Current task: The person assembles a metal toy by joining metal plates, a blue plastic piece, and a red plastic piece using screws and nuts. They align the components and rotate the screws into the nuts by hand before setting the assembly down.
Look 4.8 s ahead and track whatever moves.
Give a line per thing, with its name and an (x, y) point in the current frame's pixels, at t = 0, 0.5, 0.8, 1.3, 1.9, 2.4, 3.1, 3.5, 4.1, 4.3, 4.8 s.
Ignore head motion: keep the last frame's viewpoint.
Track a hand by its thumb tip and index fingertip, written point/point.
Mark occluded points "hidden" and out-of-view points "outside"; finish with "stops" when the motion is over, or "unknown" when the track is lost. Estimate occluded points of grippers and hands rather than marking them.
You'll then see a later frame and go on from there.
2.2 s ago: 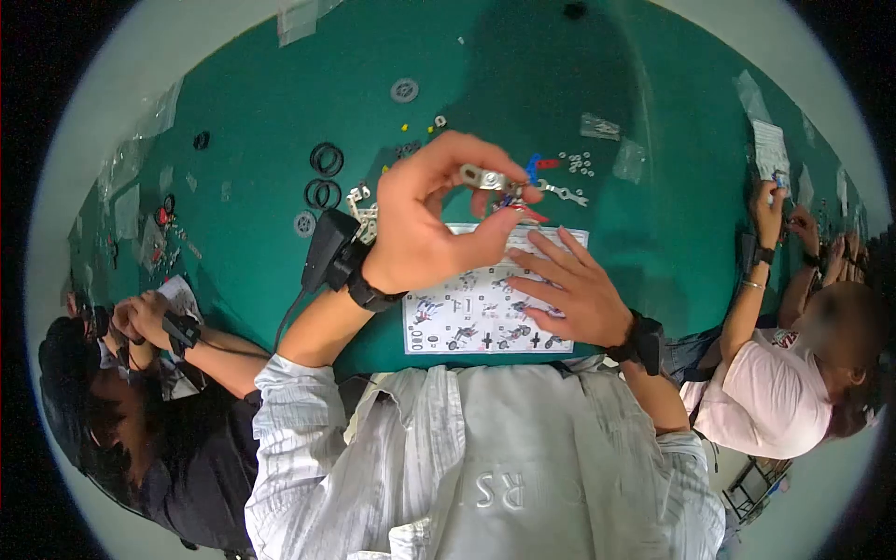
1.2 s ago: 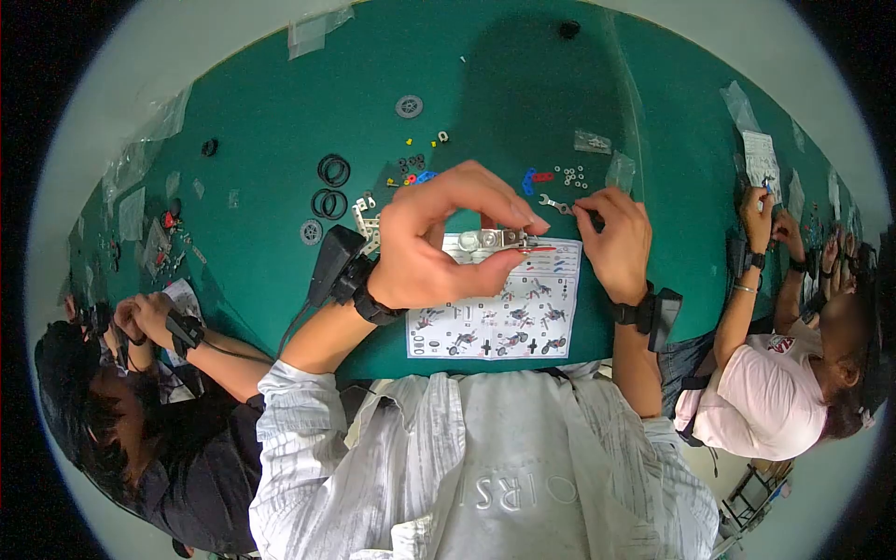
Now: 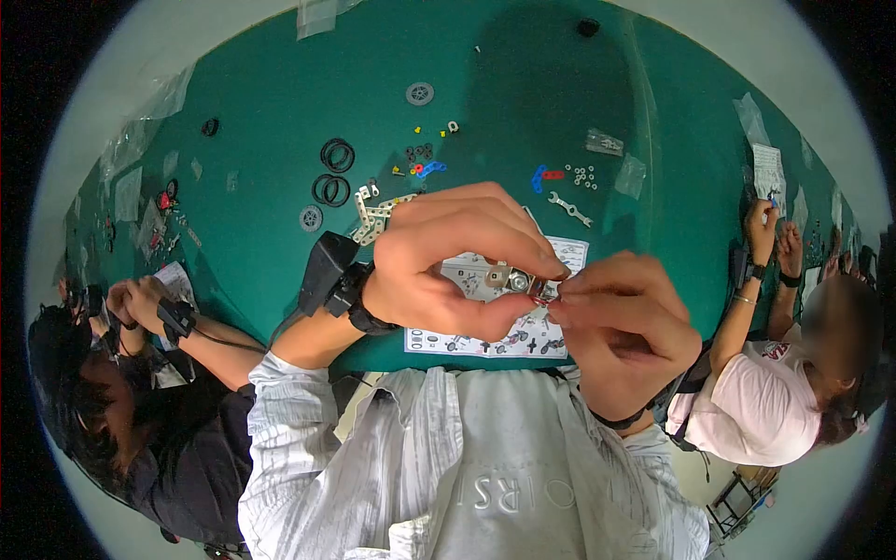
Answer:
metal plate assembly with red and blue pieces: (524, 284) (545, 294) (555, 296) (555, 318) (553, 322) (552, 325) (528, 328) (537, 328) (546, 322) (548, 321) (549, 307)
small silver nut: (556, 298) (575, 309) (581, 316) (583, 329) (569, 333) (572, 333) (589, 339) (570, 336) hidden hidden hidden
left hand: (526, 305)/(539, 266) (538, 320)/(553, 281) (527, 311)/(555, 289) (539, 318)/(564, 299) (548, 316)/(558, 303) (547, 310)/(556, 302) (534, 335)/(547, 303) (538, 326)/(548, 301) (535, 319)/(574, 293) (533, 316)/(572, 297) (539, 311)/(560, 291)
right hand: (559, 313)/(567, 304) (564, 320)/(581, 316) (562, 325)/(589, 322) (570, 333)/(595, 328) (571, 334)/(591, 333) (572, 330)/(594, 332) (559, 348)/(594, 337) (564, 338)/(580, 335) (571, 340)/(598, 331) stops

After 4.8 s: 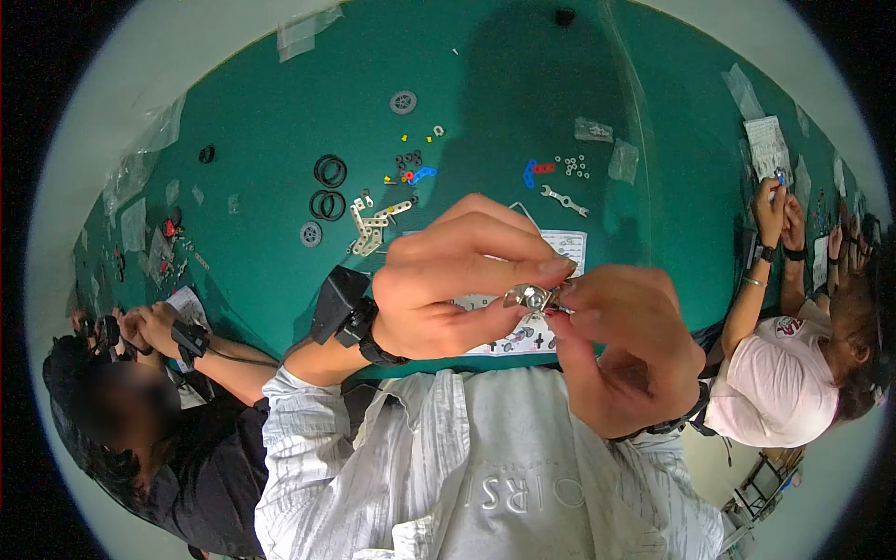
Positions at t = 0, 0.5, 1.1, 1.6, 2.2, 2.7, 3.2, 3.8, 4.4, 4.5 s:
metal plate assembly with red and blue pieces: (533, 298) (545, 305) (546, 305) (544, 316) (551, 320) (556, 315) (554, 313) (551, 314) (550, 331) (547, 334)
small silver nut: hidden (563, 316) (562, 319) (566, 323) (567, 331) (570, 335) (567, 330) (569, 331) hidden hidden
left hand: (525, 303)/(542, 280) (532, 309)/(537, 295) (535, 310)/(544, 288) (536, 313)/(547, 292) (542, 318)/(551, 300) (549, 353)/(542, 317) (549, 341)/(540, 311) (546, 331)/(545, 302) (534, 312)/(541, 316) (533, 313)/(540, 318)
right hand: (560, 324)/(575, 314) (560, 324)/(585, 322) (570, 330)/(599, 319) (569, 332)/(614, 321) (564, 344)/(625, 337) (561, 351)/(612, 359) (562, 342)/(613, 350) (555, 338)/(609, 339) (549, 349)/(603, 362) (545, 350)/(607, 364)

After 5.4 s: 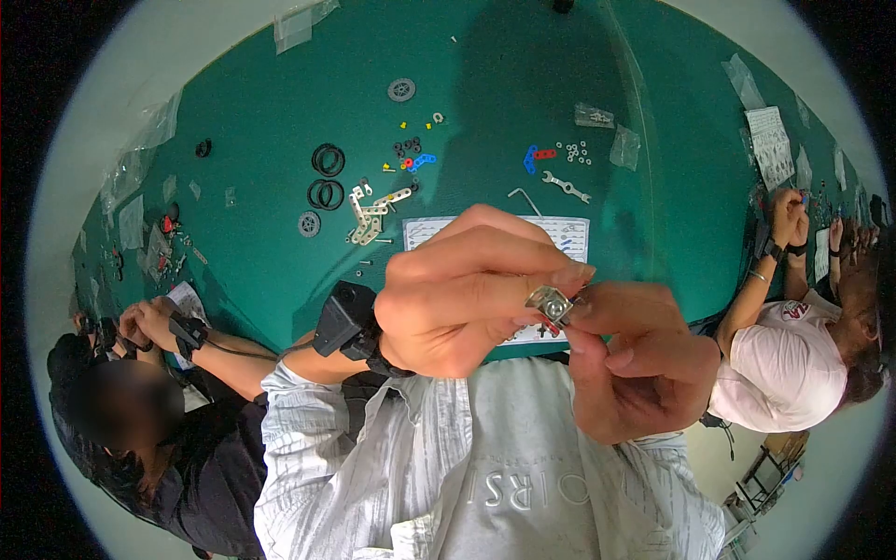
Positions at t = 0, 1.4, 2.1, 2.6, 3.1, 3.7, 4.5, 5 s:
metal plate assembly with red and blue pieces: (553, 305) (547, 321) (571, 331) (576, 301) (559, 294) (558, 294) (562, 284) (548, 282)
left hand: (520, 298)/(549, 293) (534, 306)/(567, 288) (553, 317)/(573, 297) (543, 294)/(574, 280) (548, 300)/(557, 277) (511, 291)/(544, 305) (551, 298)/(544, 288) (550, 305)/(552, 271)
right hand: (555, 328)/(609, 349) (569, 326)/(629, 332) (582, 329)/(621, 269) (589, 304)/(625, 256) (585, 299)/(616, 260) (577, 303)/(623, 275) (576, 305)/(623, 275) (566, 321)/(632, 294)

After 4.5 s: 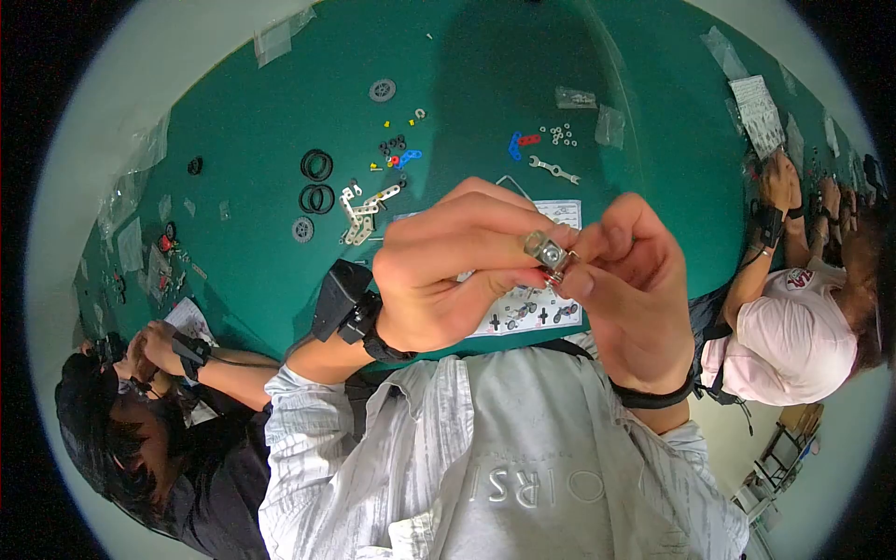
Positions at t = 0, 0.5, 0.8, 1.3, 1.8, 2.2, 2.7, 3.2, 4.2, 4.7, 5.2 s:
metal plate assembly with red and blue pieces: (549, 258) (533, 256) (549, 270) (550, 275) (564, 241) (404, 111) (456, 132) (471, 188) (455, 205) (452, 232) (465, 214)
silver Allen key: (517, 186) (517, 186) (517, 186) (517, 186) (517, 186) (517, 186) (510, 179) (505, 217) (500, 226) (503, 232) (510, 237)
left hand: (539, 273)/(531, 264) (536, 279)/(536, 245) (531, 273)/(551, 248) (539, 287)/(555, 247) (554, 259)/(555, 229) (407, 121)/(419, 98) (448, 142)/(453, 120) (480, 217)/(468, 160) (466, 233)/(440, 173) (471, 253)/(422, 202) (470, 243)/(449, 202)
right hand: (564, 277)/(612, 244) (556, 295)/(622, 261) (553, 292)/(610, 292) (563, 290)/(604, 309) (572, 260)/(610, 250) (524, 191)/(533, 180) (516, 188)/(520, 170) (516, 227)/(509, 222) (524, 219)/(513, 232) (492, 238)/(500, 230) (528, 250)/(513, 241)

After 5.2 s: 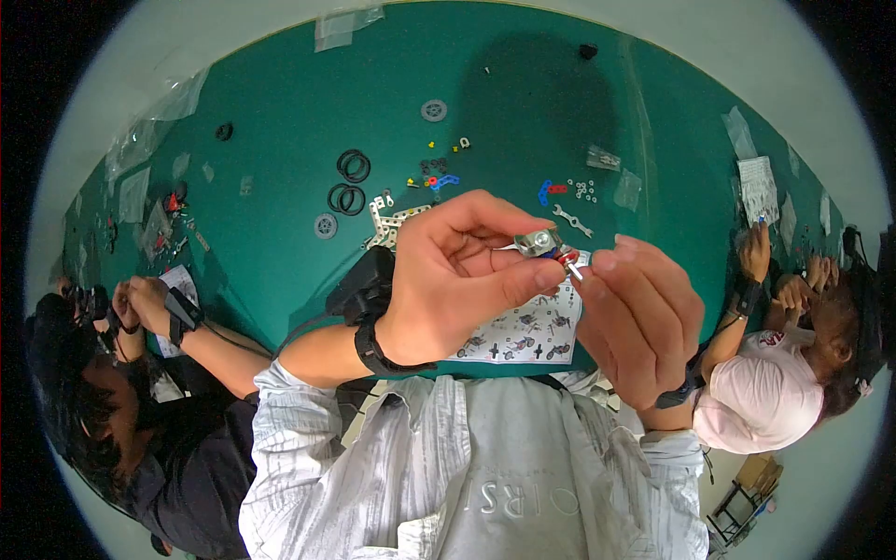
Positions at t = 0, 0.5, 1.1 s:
metal plate assembly with red and blue pieces: (543, 246) (527, 295) (553, 347)
silver Allen key: (575, 272) (567, 302) (584, 339)
left hand: (545, 270)/(529, 233) (539, 315)/(509, 265) (541, 348)/(538, 306)
right hand: (582, 284)/(585, 275) (558, 310)/(573, 307) (565, 336)/(586, 333)

